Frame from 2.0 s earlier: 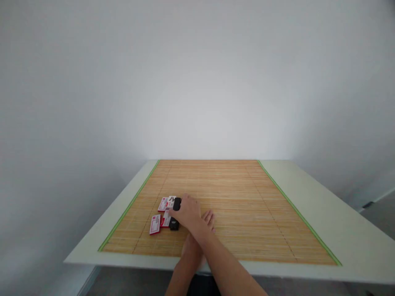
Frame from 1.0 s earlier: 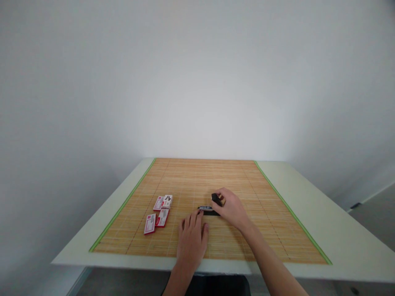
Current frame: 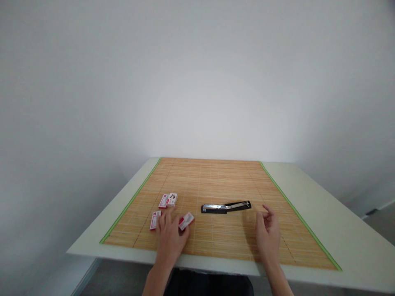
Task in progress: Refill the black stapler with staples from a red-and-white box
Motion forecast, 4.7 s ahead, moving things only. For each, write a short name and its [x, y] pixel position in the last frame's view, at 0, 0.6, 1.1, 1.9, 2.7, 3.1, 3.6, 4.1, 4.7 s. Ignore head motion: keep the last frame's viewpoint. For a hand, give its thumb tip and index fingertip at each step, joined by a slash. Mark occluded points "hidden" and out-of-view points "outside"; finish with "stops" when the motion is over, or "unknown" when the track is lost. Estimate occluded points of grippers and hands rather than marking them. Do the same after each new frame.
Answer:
red-and-white staple box: [186, 220] [228, 229] [226, 228] [216, 228] [226, 227] [230, 228] [227, 228] [227, 229] [223, 229]
strip of staples: hidden hidden hidden [218, 227] [229, 226] stops
left hand: [185, 224]/[186, 216] [225, 239]/[226, 222] [219, 235]/[218, 226] [213, 236]/[213, 225] [214, 236]/[213, 224] [210, 237]/[211, 224] [218, 236]/[219, 225] [220, 238]/[219, 229] [207, 215]/[202, 202]
right hand: [257, 213]/[261, 206] [246, 228]/[240, 237] [235, 228]/[235, 220] [220, 230]/[219, 229] [236, 223]/[236, 228] [244, 236]/[239, 217] [234, 236]/[231, 231] [233, 237]/[230, 232] [230, 231]/[229, 233]

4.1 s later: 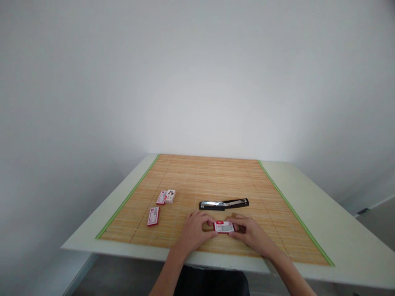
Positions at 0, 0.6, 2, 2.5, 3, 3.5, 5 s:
black stapler: [223, 205] [223, 205] [228, 214] [228, 214] [212, 211] [224, 211] [223, 219]
red-and-white staple box: [224, 226] [216, 227] stops
strip of staples: [227, 227] [227, 224] [213, 213] hidden hidden hidden hidden
left hand: [217, 235]/[216, 226] [204, 212]/[200, 199] [210, 221]/[209, 212] [210, 221]/[209, 211] [210, 220]/[209, 212] [209, 216]/[205, 200] [168, 224]/[163, 203]
right hand: [230, 234]/[227, 229] [227, 229]/[226, 230] [218, 217]/[221, 218] [248, 207]/[249, 202] [212, 214]/[215, 211] [224, 209]/[222, 203] [226, 218]/[226, 212]

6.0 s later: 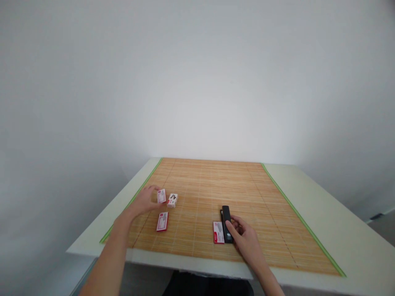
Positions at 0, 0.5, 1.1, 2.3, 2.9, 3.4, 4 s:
red-and-white staple box: [162, 196] [218, 231] [219, 237] [219, 237] [219, 237] [219, 237] hidden
red-and-white staple box: [162, 221] [162, 221] [162, 221] [219, 228] stops
small white printed box: [172, 200] [172, 200] [172, 200] [172, 200] [202, 204] [217, 211] [218, 212]
left hand: [166, 202]/[164, 190] [217, 245]/[219, 224] [203, 241]/[200, 210] [219, 241]/[214, 214] [200, 201]/[201, 199] [216, 209]/[217, 209] [216, 218]/[215, 210]
right hand: [229, 222]/[228, 218] [229, 222]/[227, 220] [231, 222]/[228, 219] [230, 224]/[228, 219] [232, 222]/[228, 219] [225, 248]/[231, 225] [226, 245]/[229, 224]

